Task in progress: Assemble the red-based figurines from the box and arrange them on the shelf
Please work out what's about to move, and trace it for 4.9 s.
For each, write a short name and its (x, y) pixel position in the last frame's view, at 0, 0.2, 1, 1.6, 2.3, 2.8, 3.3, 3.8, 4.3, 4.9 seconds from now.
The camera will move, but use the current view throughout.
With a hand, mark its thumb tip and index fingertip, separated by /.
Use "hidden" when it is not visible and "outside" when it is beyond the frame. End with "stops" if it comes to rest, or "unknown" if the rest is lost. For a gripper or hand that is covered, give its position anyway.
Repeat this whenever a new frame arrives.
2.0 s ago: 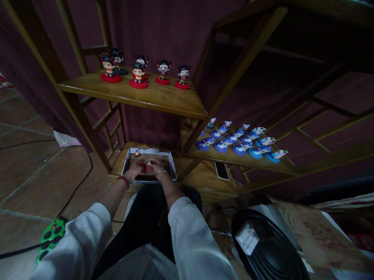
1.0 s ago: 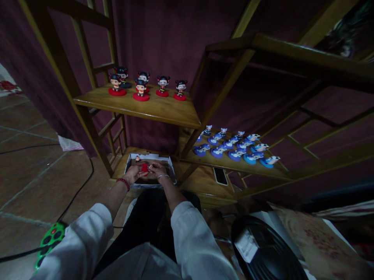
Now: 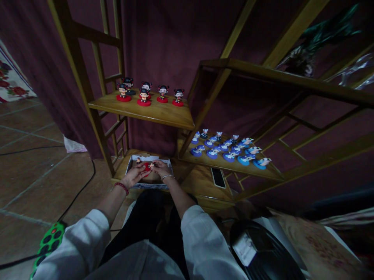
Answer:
black-haired doll figurine: (151, 166) (151, 166) (151, 164) (150, 165) (150, 165) (149, 165) (149, 166) (149, 161) stops
right hand: (150, 167)/(152, 163) (150, 167)/(152, 162) (151, 166)/(151, 162) (151, 165)/(149, 163) (150, 165)/(147, 163) (149, 166)/(144, 165) (148, 167)/(144, 164) (149, 163)/(146, 153) (148, 168)/(147, 156) (146, 166)/(146, 159)

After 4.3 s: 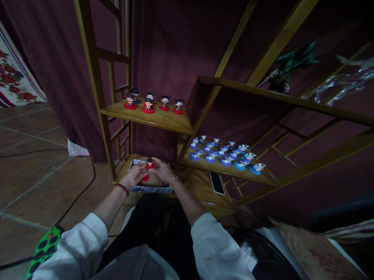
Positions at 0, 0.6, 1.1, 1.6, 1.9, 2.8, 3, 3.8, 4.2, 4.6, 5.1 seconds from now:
black-haired doll figurine: (150, 163) (150, 161) (148, 157) (149, 151) (150, 147) (160, 120) (162, 116) (166, 111) stops
round red base: (150, 166) (149, 165) (148, 162) (148, 156) (149, 152) (159, 128) (161, 124) (165, 117) (166, 115) stops
left hand: (147, 165)/(148, 164) (146, 164)/(149, 163) (145, 161)/(147, 159) (148, 160)/(149, 153) (148, 156)/(149, 149) (158, 132)/(156, 124) (158, 124)/(158, 119) (154, 123)/(162, 117) (156, 122)/(164, 117) (160, 119)/(164, 116) (161, 117)/(163, 117)
right hand: (149, 170)/(149, 159) (148, 169)/(148, 162) (146, 165)/(147, 161) (145, 161)/(147, 153) (147, 158)/(148, 149) (156, 134)/(158, 128) (158, 128)/(159, 123) (163, 120)/(166, 117) (164, 118)/(167, 115) (165, 117)/(169, 107) (165, 117)/(167, 109)

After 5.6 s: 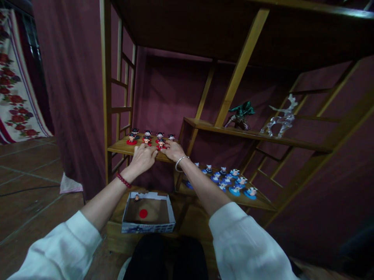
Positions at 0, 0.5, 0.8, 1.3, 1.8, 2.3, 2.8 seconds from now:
left hand: (157, 152)/(158, 151) (157, 151)/(158, 152) (157, 151)/(158, 152) (156, 152)/(157, 152) (153, 160)/(158, 157) (150, 180)/(157, 174) (146, 204)/(150, 204)
right hand: (160, 150)/(161, 145) (160, 150)/(161, 145) (160, 150)/(162, 143) (161, 151)/(162, 144) (167, 153)/(165, 145) (161, 175)/(155, 171) (152, 200)/(147, 200)

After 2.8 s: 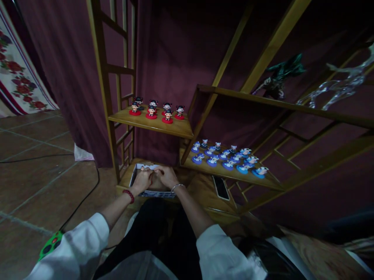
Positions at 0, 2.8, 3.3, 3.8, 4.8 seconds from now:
right hand: (158, 171)/(152, 171) (143, 172)/(140, 170) (148, 174)/(146, 173) (155, 177)/(154, 174) (159, 173)/(159, 167)

